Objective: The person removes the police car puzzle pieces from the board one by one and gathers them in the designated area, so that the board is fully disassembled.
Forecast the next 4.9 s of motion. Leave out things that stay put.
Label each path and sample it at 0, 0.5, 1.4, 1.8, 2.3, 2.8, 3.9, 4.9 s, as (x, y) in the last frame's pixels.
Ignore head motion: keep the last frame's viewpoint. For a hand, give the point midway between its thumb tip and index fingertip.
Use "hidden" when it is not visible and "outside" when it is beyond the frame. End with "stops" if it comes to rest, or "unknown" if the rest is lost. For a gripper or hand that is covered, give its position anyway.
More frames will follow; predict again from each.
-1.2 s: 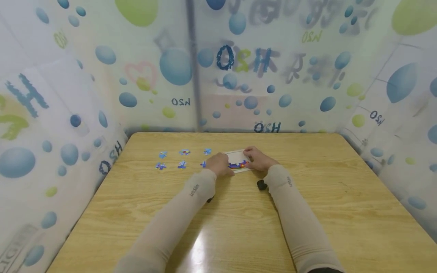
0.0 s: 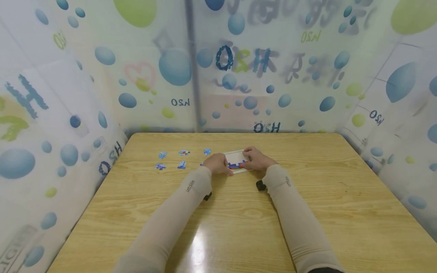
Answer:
dark blue corner puzzle piece: (230, 165) (230, 165) (229, 162) (223, 160) (219, 161) (207, 160) (168, 160) (156, 178)
left hand: (226, 170) (227, 169) (227, 163) (220, 161) (216, 161) (203, 160) (166, 158) (149, 179)

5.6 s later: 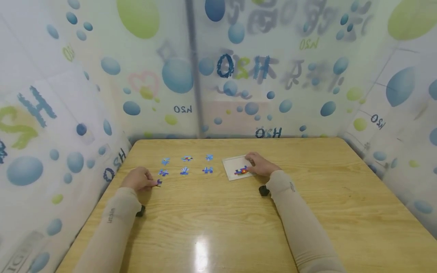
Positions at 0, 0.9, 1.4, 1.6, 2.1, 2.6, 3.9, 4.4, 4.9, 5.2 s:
blue puzzle piece with orange-red spot: (240, 171) (240, 171) (240, 171) (240, 171) (241, 170) (241, 169) (217, 166) (196, 174) (181, 182) (183, 183)
left hand: (150, 184) (200, 169) (229, 167) (232, 172) (235, 175) (236, 171) (212, 166) (190, 173) (175, 180) (176, 179)

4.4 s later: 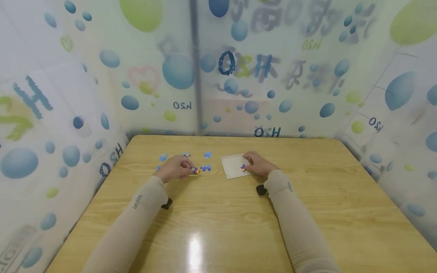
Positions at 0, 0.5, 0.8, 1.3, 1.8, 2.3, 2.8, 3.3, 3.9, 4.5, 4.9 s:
blue puzzle piece with orange-red spot: (195, 171) (180, 180) stops
blue and red corner puzzle piece: (243, 168) (243, 168) (243, 168) (243, 168) (243, 168) (243, 168) (243, 168) (245, 167) (246, 164) (242, 165) (230, 167)
left hand: (189, 171) (174, 177) (174, 176) (172, 175) (170, 171) (194, 166) (232, 167) (240, 170) (242, 166) (237, 168) (225, 169)

